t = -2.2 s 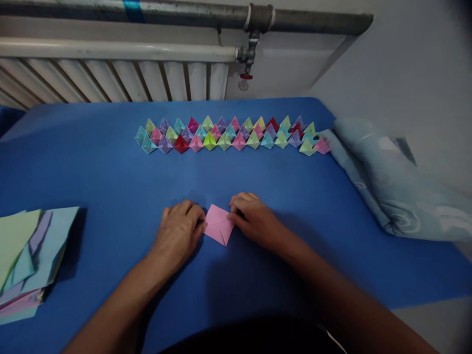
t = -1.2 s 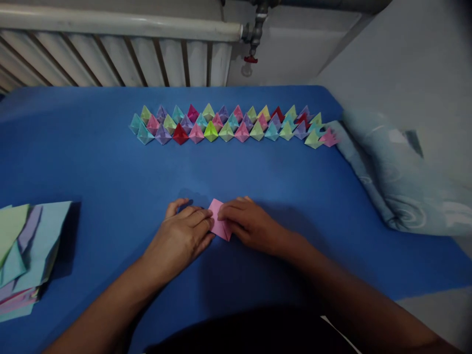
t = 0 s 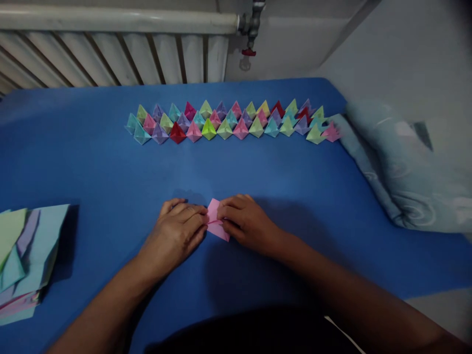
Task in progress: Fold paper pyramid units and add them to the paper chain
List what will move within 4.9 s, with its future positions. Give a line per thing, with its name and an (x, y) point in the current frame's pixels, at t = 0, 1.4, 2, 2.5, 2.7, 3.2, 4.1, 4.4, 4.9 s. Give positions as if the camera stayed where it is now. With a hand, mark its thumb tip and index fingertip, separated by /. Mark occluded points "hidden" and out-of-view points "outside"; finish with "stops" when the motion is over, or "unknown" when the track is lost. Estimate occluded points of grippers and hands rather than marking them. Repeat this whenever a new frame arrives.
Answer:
pink folded origami paper: (217, 219) (216, 220) (219, 220) (220, 222) (220, 223) (218, 223) (229, 218) (235, 181) (241, 194)
left hand: (206, 223)/(211, 222) (205, 217)/(202, 222) (208, 219)/(215, 215) (206, 230)/(220, 219) (201, 236)/(218, 220) (196, 236)/(203, 225) (228, 218)/(220, 209) (241, 187)/(219, 186) (245, 192)/(235, 191)
right hand: (222, 221)/(219, 224) (218, 210)/(220, 217) (217, 212)/(213, 213) (214, 206)/(212, 208) (214, 202)/(212, 205) (217, 204)/(212, 208) (246, 180)/(241, 176) (254, 175)/(239, 187) (240, 192)/(233, 190)

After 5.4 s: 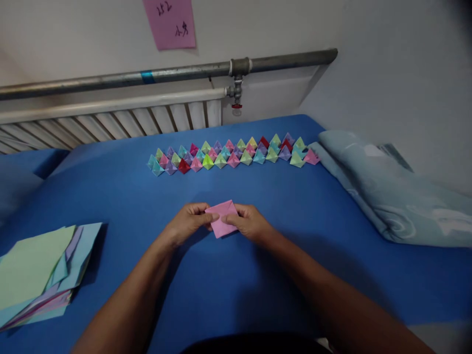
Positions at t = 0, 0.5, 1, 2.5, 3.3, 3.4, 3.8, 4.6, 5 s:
left hand: (222, 216)/(216, 221) (215, 215)/(213, 218) (210, 212)/(211, 214) (213, 219)/(210, 225) (214, 219)/(207, 224) (214, 219)/(208, 225) (214, 219)/(208, 224) (211, 224)/(217, 215) (211, 222)/(218, 210)
right hand: (225, 218)/(222, 220) (222, 215)/(224, 221) (221, 209)/(215, 209) (230, 216)/(232, 223) (229, 216)/(233, 222) (229, 216)/(233, 222) (226, 219)/(222, 220) (228, 225)/(217, 220) (229, 225)/(217, 221)

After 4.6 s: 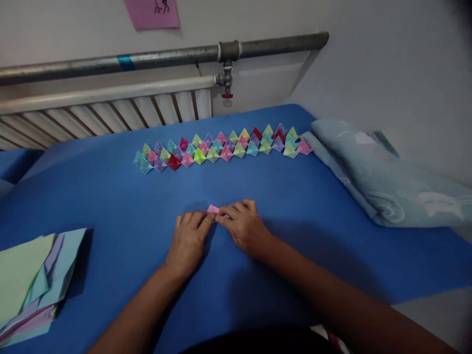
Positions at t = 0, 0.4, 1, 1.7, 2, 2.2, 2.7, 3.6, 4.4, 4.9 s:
left hand: (205, 221)/(212, 212) (206, 219)/(212, 206) (203, 227)/(214, 211) (213, 218)/(221, 213) (214, 216)/(220, 213) (216, 216)/(220, 213) (215, 215)/(220, 215) (205, 225)/(213, 212) (202, 235)/(210, 220) (192, 236)/(199, 218)
right hand: (224, 221)/(212, 217) (224, 221)/(212, 217) (225, 222)/(211, 219) (229, 223)/(220, 213) (224, 231)/(219, 217) (226, 231)/(220, 217) (230, 234)/(226, 216) (214, 235)/(210, 219) stops

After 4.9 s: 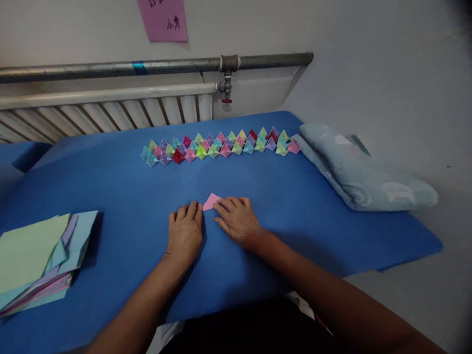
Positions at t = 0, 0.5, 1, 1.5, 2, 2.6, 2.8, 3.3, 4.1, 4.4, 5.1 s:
pink folded origami paper: (212, 202) (212, 201) (219, 201) (215, 210) (204, 196) (209, 190) (209, 189) (206, 186) (211, 192) (212, 194) (217, 195)
left hand: (195, 218)/(201, 204) (203, 208)/(206, 204) (212, 203)/(214, 196) (210, 209)/(211, 207) (206, 194)/(196, 195) (207, 188)/(205, 194) (208, 187)/(207, 193) (203, 183)/(202, 191) (206, 187)/(205, 196) (207, 188)/(205, 197) (215, 187)/(214, 193)
right hand: (214, 218)/(212, 206) (214, 218)/(212, 206) (226, 202)/(220, 194) (230, 196)/(224, 189) (211, 191)/(208, 190) (209, 189)/(209, 183) (210, 187)/(210, 183) (217, 179)/(212, 182) (215, 184)/(214, 193) (215, 190)/(213, 195) (217, 191)/(218, 193)

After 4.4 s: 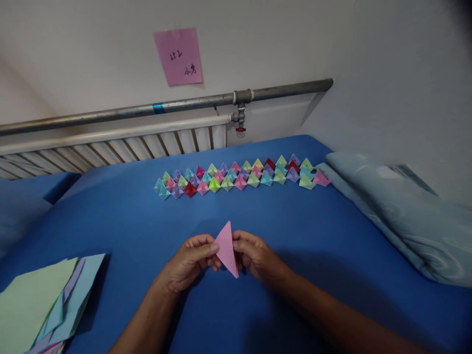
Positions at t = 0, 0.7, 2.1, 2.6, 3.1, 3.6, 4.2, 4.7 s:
pink folded origami paper: (226, 249) (232, 249) (222, 239) (224, 241) (224, 242) (220, 239) (221, 242) (221, 243)
left hand: (220, 244)/(217, 253) (229, 241)/(227, 244) (226, 245)/(223, 232) (222, 244)/(221, 232) (221, 244)/(219, 237) (214, 239)/(216, 231) (217, 242)/(214, 232) (215, 247)/(217, 238)
right hand: (229, 243)/(226, 247) (231, 243)/(233, 245) (226, 241)/(226, 242) (230, 243)/(223, 242) (227, 238)/(221, 235) (230, 239)/(219, 233) (230, 238)/(219, 234) (235, 242)/(222, 241)

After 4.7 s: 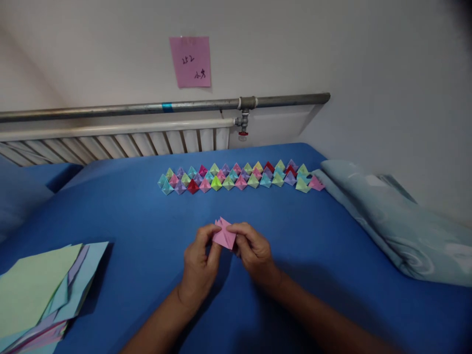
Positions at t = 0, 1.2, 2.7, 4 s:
pink folded origami paper: (224, 234) (219, 240) (223, 237) (234, 239)
left hand: (218, 237)/(221, 229) (227, 233)/(225, 231) (218, 236)/(223, 230) (226, 244)/(228, 235)
right hand: (237, 233)/(225, 232) (244, 234)/(239, 234) (228, 253)/(229, 237) (246, 238)/(235, 239)

